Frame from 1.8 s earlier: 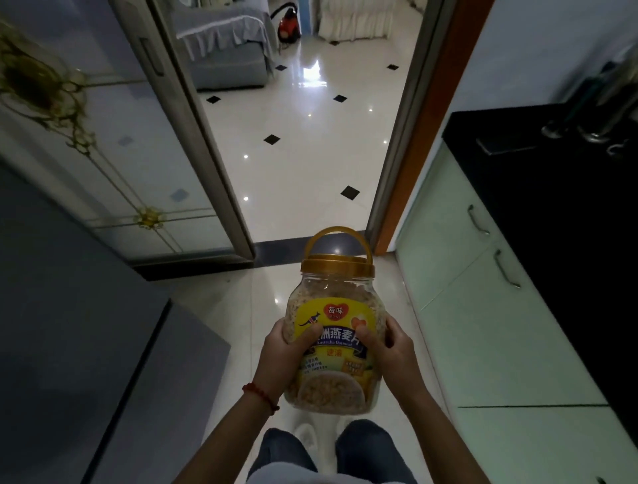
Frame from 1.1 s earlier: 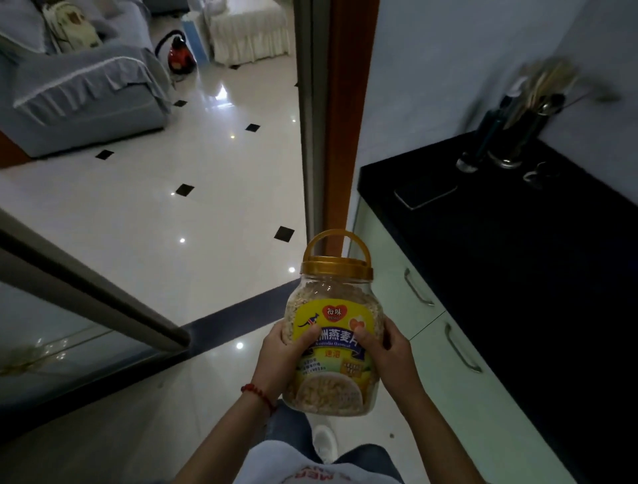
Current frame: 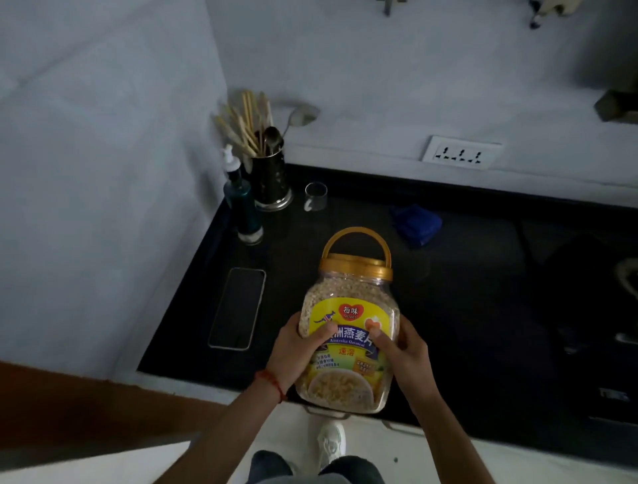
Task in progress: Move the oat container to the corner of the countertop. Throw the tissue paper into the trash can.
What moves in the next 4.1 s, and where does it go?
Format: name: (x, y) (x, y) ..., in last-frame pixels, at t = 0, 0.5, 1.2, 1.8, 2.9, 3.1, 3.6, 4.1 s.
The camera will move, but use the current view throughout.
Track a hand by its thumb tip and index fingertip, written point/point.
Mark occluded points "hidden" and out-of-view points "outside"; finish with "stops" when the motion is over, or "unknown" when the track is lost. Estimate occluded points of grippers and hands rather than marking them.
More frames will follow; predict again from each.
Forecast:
oat jar with gold lid: (349, 335) (363, 259) (365, 214) (368, 183) (367, 180) (367, 180) hidden hidden
left hand: (338, 330)/(329, 316) (359, 279)/(344, 249) (355, 235)/(338, 200) (360, 198)/(343, 175) (404, 341)/(409, 333) (465, 423)/(468, 415) outside outside
right hand: (365, 328)/(372, 310) (378, 278)/(393, 236) (374, 234)/(394, 207) (379, 202)/(397, 179) (483, 453)/(498, 453) outside outside outside

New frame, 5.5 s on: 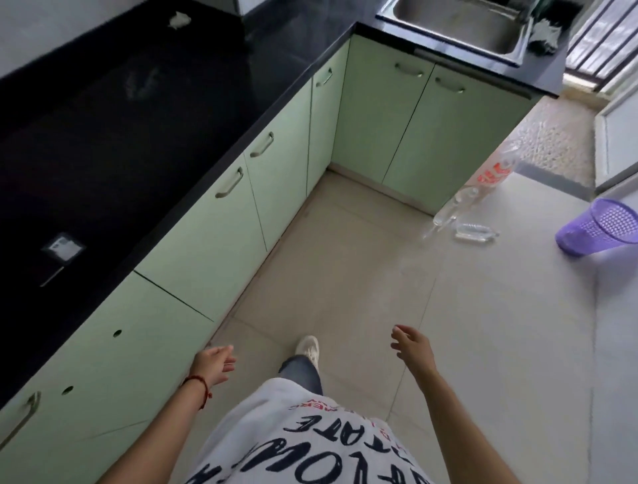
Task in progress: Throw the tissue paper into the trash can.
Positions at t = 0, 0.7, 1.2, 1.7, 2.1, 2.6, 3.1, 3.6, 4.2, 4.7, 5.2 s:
crumpled white tissue: (179, 20) (179, 20) (179, 20) (179, 20) (179, 20) (176, 23) (193, 41) (265, 63) (414, 135) (527, 239) (621, 226)
left hand: (233, 346)/(234, 350) (264, 195)/(270, 197) (254, 165)/(259, 160) (209, 84)/(200, 88) (210, 90)/(194, 96) (205, 85)/(196, 103) (204, 85)/(197, 106) (222, 108)/(205, 101) (337, 108)/(333, 115) (434, 165)/(430, 171) (495, 169)/(495, 172)
right hand: (392, 328)/(390, 327) (375, 197)/(373, 202) (318, 122)/(316, 128) (265, 59)/(262, 63) (219, 35)/(216, 38) (179, 20)/(173, 16) (196, 30)/(189, 32) (266, 58)/(263, 57) (414, 139)/(415, 138) (527, 244)/(524, 246) (622, 227)/(616, 234)

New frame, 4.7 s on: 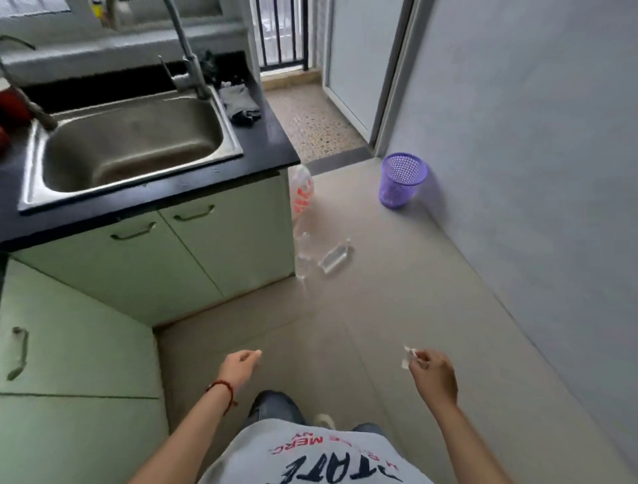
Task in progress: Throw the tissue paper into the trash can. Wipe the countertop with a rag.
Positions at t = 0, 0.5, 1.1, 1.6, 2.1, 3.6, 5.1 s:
crumpled white tissue: (410, 357) (448, 257) (486, 191) (470, 126) (450, 104) (411, 114) hidden
left hand: (260, 353)/(262, 365) (314, 270)/(317, 275) (392, 153)/(393, 157) (383, 144)/(384, 150) (389, 105)/(390, 108) (383, 113)/(386, 117) (456, 285)/(457, 276)
right hand: (414, 361)/(413, 362) (447, 254)/(449, 263) (484, 193)/(485, 197) (468, 130)/(468, 133) (449, 111)/(451, 109) (439, 114)/(437, 118) (375, 203)/(383, 194)

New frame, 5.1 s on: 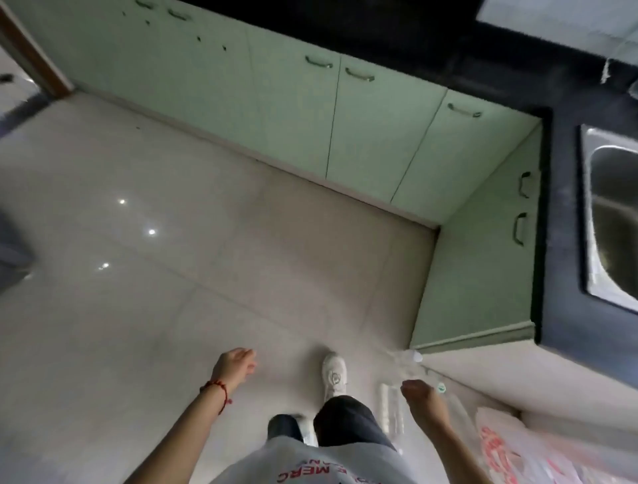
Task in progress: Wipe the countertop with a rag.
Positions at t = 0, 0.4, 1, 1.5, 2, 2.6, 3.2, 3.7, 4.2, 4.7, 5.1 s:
left hand: (254, 353)/(258, 359) (216, 284)/(222, 287) (110, 218)/(114, 217) (36, 113)/(41, 114) outside outside outside outside outside outside outside
right hand: (409, 394)/(412, 402) (353, 262)/(343, 262) (219, 154)/(222, 159) (165, 102)/(170, 109) (55, 28)/(56, 32) outside outside outside outside outside outside

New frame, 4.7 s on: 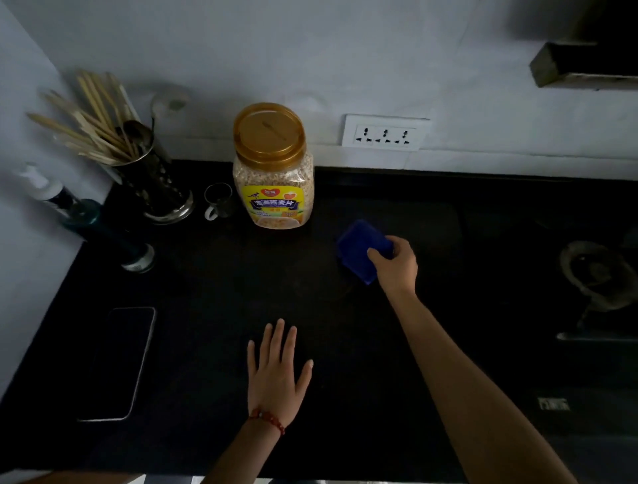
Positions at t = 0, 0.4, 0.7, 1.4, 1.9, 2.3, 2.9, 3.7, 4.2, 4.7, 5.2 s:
folded blue rag: (363, 250) (505, 405) outside outside outside outside outside outside outside outside outside
left hand: (306, 349)/(289, 339) (386, 380)/(368, 352) outside outside outside outside outside outside outside outside outside
right hand: (370, 250)/(385, 235) (521, 415)/(542, 397) outside outside outside outside outside outside outside outside outside

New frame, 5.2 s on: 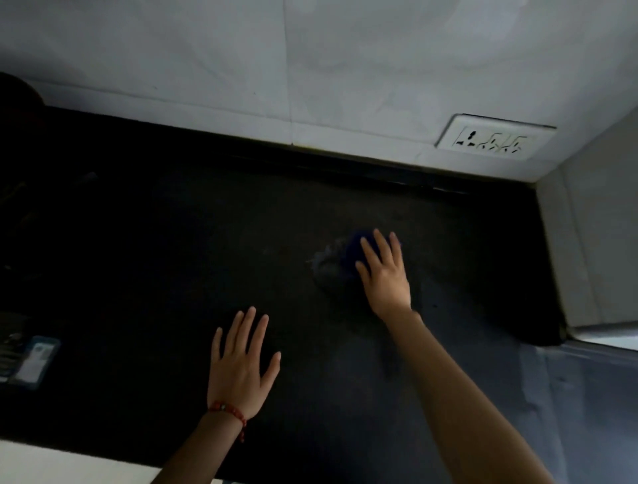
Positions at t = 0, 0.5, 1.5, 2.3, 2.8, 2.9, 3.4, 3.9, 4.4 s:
folded blue rag: (366, 254) (331, 238) (330, 315) (265, 331) (316, 366) (315, 372) (249, 369) (244, 406) (238, 393)
left hand: (275, 342)/(261, 321) (276, 342)/(262, 320) (259, 351)/(251, 325) (200, 356)/(197, 336) (203, 368)/(194, 346) (208, 378)/(195, 351) (209, 445)/(196, 425) (204, 462)/(203, 437) outside
right hand: (358, 260)/(364, 240) (326, 243)/(330, 221) (317, 329)/(324, 305) (262, 353)/(256, 324) (312, 387)/(305, 354) (309, 395)/(306, 351) (249, 378)/(233, 350) (244, 420)/(235, 376) (221, 385)/(243, 349)

